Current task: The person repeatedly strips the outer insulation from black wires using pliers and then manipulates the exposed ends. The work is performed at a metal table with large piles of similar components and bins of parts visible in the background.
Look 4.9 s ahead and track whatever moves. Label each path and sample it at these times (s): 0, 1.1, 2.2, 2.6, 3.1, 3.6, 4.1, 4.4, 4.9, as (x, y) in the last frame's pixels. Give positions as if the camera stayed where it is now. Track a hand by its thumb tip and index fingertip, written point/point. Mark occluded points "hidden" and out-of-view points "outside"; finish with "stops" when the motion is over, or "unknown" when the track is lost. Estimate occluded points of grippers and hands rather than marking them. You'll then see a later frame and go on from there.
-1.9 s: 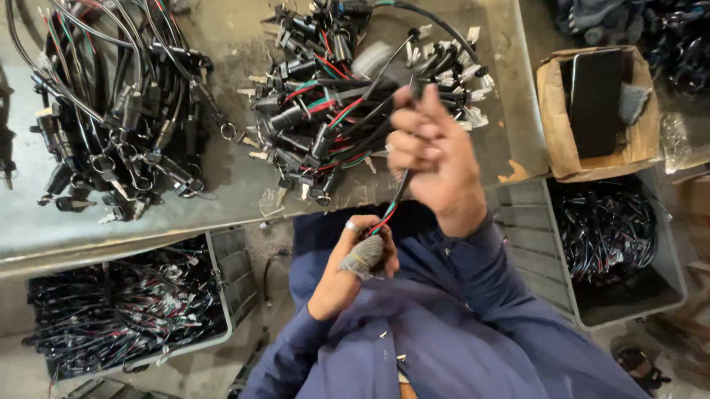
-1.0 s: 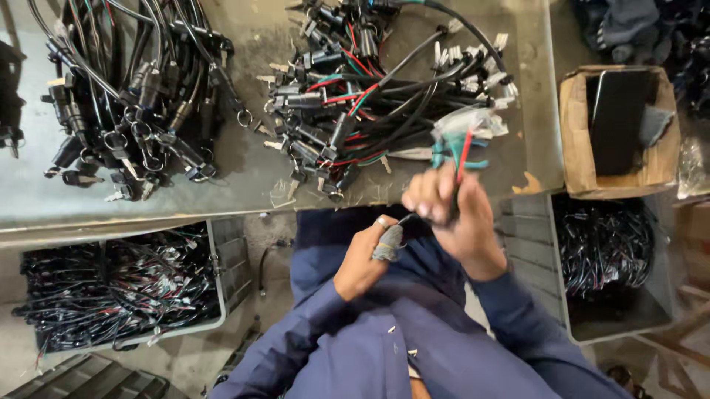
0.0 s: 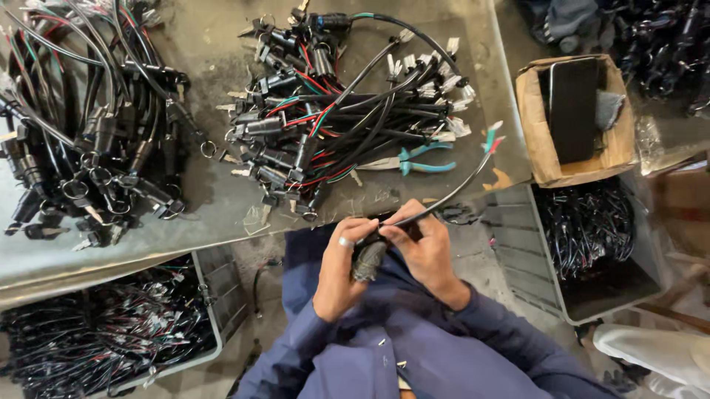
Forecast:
teal-handled needle-nose pliers: (410, 161) (410, 161) (430, 200) (400, 241) (393, 232) (393, 235) (392, 239) (387, 246) (394, 249)
black ignition switch with cable: (408, 219) (371, 211) (362, 207) (378, 228) (358, 206) (360, 204) (358, 207) (356, 209) (378, 233)
left hand: (375, 252)/(372, 222) (370, 230)/(365, 212) (354, 222)/(342, 212) (359, 227)/(370, 215) (355, 245)/(353, 219) (360, 242)/(358, 229) (351, 251)/(344, 219) (350, 250)/(341, 224) (372, 268)/(381, 237)
right hand: (384, 230)/(391, 222) (377, 243)/(366, 229) (418, 214)/(429, 197) (403, 255)/(393, 227) (406, 244)/(390, 217) (411, 246)/(394, 224) (398, 247)/(392, 231) (389, 262)/(390, 246) (382, 252)/(374, 239)

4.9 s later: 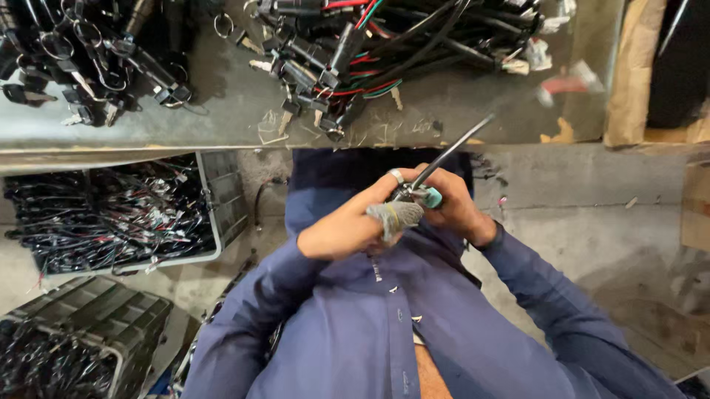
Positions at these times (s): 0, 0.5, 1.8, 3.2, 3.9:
teal-handled needle-nose pliers: (428, 197) (453, 176) (489, 100) stops
black ignition switch with cable: (422, 177) (154, 81) hidden hidden hidden
black ignition switch with cable: (366, 16) (366, 16) outside (472, 201) (447, 174)
left hand: (407, 216)/(422, 182) (209, 105)/(116, 69) (281, 6)/outside (426, 224)/(444, 202) (399, 220)/(403, 172)
right hand: (412, 198)/(408, 181) (432, 176)/(443, 160) (396, 93)/(391, 59) outside/(700, 115) (441, 190)/(435, 179)

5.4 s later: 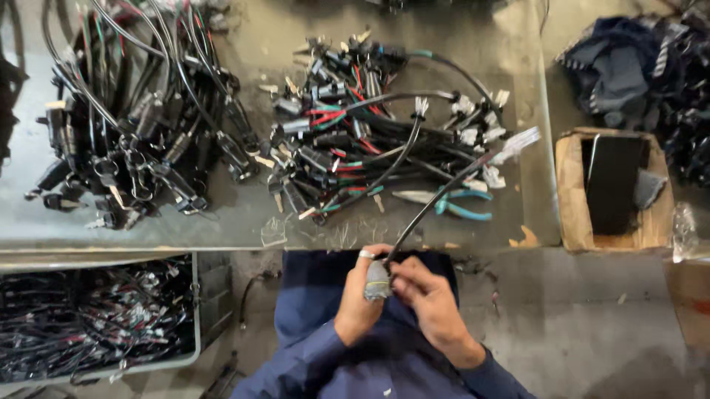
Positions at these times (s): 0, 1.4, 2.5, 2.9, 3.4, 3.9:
teal-handled needle-nose pliers: (444, 202) (418, 282) (408, 279) (401, 287) (404, 290) (431, 234)
black ignition switch with cable: (402, 242) (404, 269) (381, 251) (379, 249) (386, 252) hidden
left hand: (392, 273)/(390, 251) (394, 281)/(395, 257) (375, 282)/(369, 265) (359, 287)/(357, 256) (386, 286)/(383, 258) (233, 193)/(166, 162)
right hand: (400, 284)/(393, 268) (423, 291)/(410, 264) (418, 289)/(410, 267) (403, 297)/(407, 283) (406, 295)/(397, 274) (438, 245)/(434, 223)

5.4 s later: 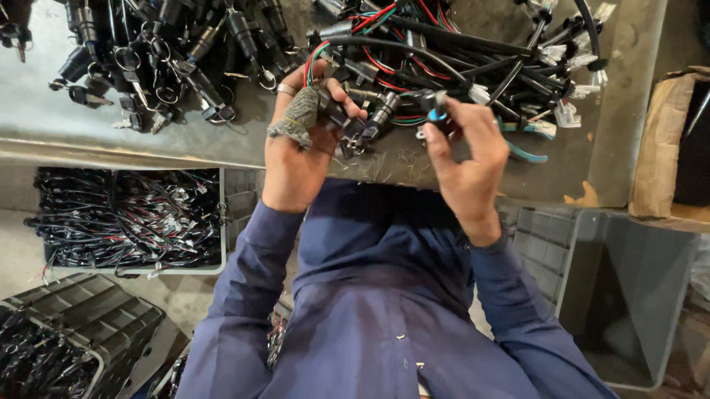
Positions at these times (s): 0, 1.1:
left hand: (306, 93)/(322, 66) (292, 84)/(308, 69)
right hand: (422, 128)/(440, 98) (404, 145)/(398, 129)

